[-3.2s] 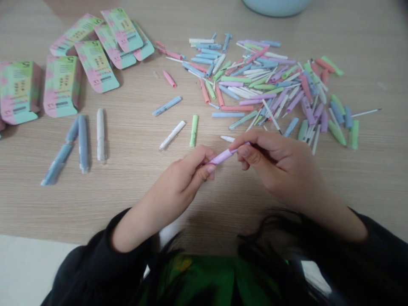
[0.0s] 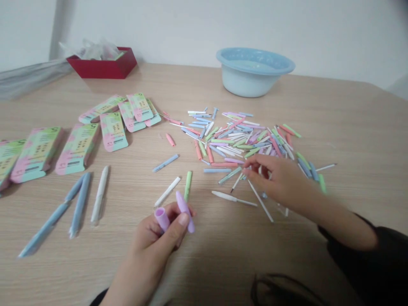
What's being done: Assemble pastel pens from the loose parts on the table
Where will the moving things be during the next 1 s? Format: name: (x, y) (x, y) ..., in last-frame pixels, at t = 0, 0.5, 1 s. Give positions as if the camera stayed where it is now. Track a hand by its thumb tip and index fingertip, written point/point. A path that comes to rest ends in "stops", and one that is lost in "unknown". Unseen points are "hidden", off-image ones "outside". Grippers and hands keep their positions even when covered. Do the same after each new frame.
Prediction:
purple pen barrel: (162, 219) (165, 211) (161, 230)
purple tapered pen tip section: (185, 211) (184, 209) (174, 225)
white ink refill: (253, 167) (253, 164) (236, 210)
left hand: (194, 212)/(193, 227) (185, 208)/(190, 218) (200, 219)/(204, 210)
right hand: (243, 175)/(242, 173) (255, 169)/(265, 178) (251, 213)/(238, 219)

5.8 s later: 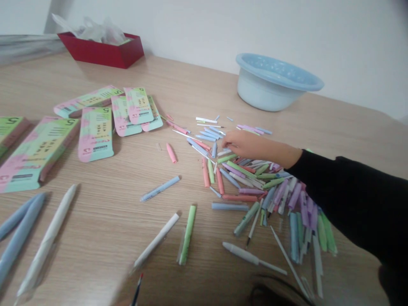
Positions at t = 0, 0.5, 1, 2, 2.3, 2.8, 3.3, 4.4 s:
right hand: (230, 146)/(221, 151) (219, 150)/(216, 155) (233, 160)/(216, 160) unknown

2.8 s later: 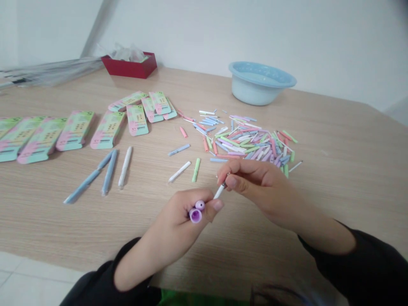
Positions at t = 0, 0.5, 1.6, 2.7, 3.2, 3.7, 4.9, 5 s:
purple pen barrel: (196, 216) (208, 197) (210, 207) (194, 188) (189, 186) (188, 179) stops
purple tapered pen tip section: (200, 206) (217, 191) (224, 202) (200, 184) (189, 182) hidden hidden hidden
white ink refill: (219, 193) (239, 194) (222, 189) (244, 176) (232, 214) (229, 202) stops
light blue pen barrel: (219, 160) (219, 160) (219, 160) (219, 160) (219, 160) (219, 160) (193, 174) (192, 175)
left hand: (222, 202)/(200, 224) (227, 195)/(227, 207) (233, 211)/(222, 225) (198, 189)/(198, 195) (191, 189)/(185, 184) (190, 180)/(191, 187) (198, 170)/(200, 181) (198, 171)/(200, 181)
right hand: (218, 179)/(222, 189) (263, 157)/(261, 168) (238, 143)/(237, 161) (260, 146)/(259, 155) (216, 187)/(213, 194) (235, 162)/(228, 163) (229, 140)/(224, 144) (230, 143)/(225, 146)

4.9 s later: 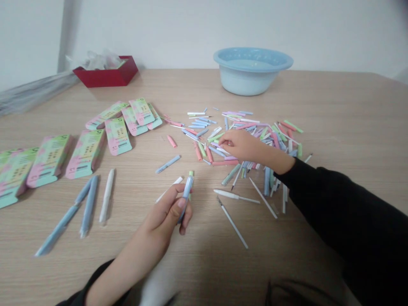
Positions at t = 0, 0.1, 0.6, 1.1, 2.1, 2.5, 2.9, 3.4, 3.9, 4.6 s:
light blue pen barrel: (186, 194) (184, 195) (179, 198) (187, 208) (218, 231) (226, 217) (197, 212) (176, 209) (183, 214) (184, 210)
thin blue pen plunger: hidden hidden hidden hidden hidden hidden (210, 218) (184, 211) (193, 211) hidden
left hand: (188, 195)/(193, 206) (187, 197)/(193, 206) (183, 199)/(186, 218) (192, 211)/(199, 212) (218, 249)/(219, 240) (222, 228)/(223, 223) (225, 221)/(218, 225) (195, 210)/(191, 222) (200, 214)/(197, 235) (198, 210)/(193, 229)
right hand: (224, 144)/(219, 149) (226, 146)/(221, 149) (256, 149)/(249, 153) (251, 168)/(238, 166) (240, 178)/(239, 182) (241, 170)/(239, 175) (215, 220)/(224, 217) (234, 177)/(234, 182) (255, 162)/(248, 157) (255, 180)/(255, 181)

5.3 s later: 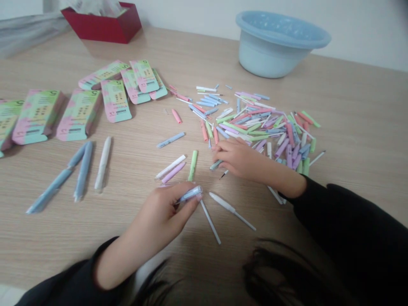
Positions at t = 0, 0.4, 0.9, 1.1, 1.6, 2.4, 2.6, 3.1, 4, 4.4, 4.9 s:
light blue pen barrel: (189, 195) (190, 197) (190, 198) (192, 201) (202, 202) (187, 192) (188, 192) (190, 196) (189, 200) (202, 211) (215, 209)
thin blue pen plunger: hidden hidden hidden hidden hidden (207, 197) (208, 197) (208, 199) (208, 200) (224, 208) (232, 213)
small blue pen clicker cap: hidden hidden hidden hidden (275, 170) (221, 204) (223, 205) (222, 207) (224, 208) (235, 203) (251, 197)
teal pen barrel: (217, 164) (229, 152) (214, 157) (219, 157) stops
left hand: (202, 197)/(198, 209) (197, 199)/(199, 211) (204, 200)/(198, 216) (208, 203)/(198, 220) (221, 210)/(217, 217) (216, 200)/(215, 203) (217, 201)/(218, 204) (220, 205)/(222, 210) (219, 206)/(224, 212) (228, 217)/(233, 209) (222, 218)/(233, 231)
right hand: (220, 163)/(215, 164) (231, 151)/(223, 152) (217, 158)/(210, 157) (263, 156)/(255, 154) (263, 169)/(265, 174) (229, 209)/(223, 208) (231, 210)/(225, 210) (231, 212)/(226, 214) (232, 213)/(227, 218) (232, 212)/(225, 209) (252, 200)/(240, 194)

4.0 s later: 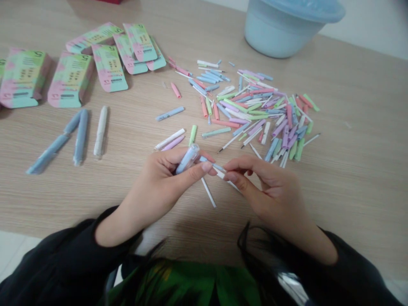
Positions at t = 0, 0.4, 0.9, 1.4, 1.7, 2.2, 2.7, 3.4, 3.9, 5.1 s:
light blue pen barrel: (187, 159) (199, 171) (211, 169) (220, 178) (221, 178) (218, 166) (228, 173) hidden (196, 109) (196, 189)
thin blue pen plunger: (205, 161) (219, 170) (227, 170) (237, 170) (238, 170) (256, 160) (257, 163) hidden hidden hidden
small blue pen clicker cap: (219, 168) (230, 163) (246, 156) (252, 166) (254, 165) (272, 152) (275, 157) hidden hidden hidden
left hand: (215, 166)/(219, 171) (223, 175)/(228, 171) (218, 175)/(227, 189) (227, 187)/(225, 203) (229, 191)/(236, 199) (213, 165)/(197, 170) (223, 178)/(235, 187) unknown
right hand: (226, 175)/(222, 177) (226, 174)/(221, 171) (246, 161)/(236, 155) (240, 171)/(241, 169) (241, 171)/(240, 168) (259, 160)/(263, 149) (259, 162)/(264, 157) (270, 157)/(255, 149) (267, 161)/(256, 162) (266, 155)/(260, 156)

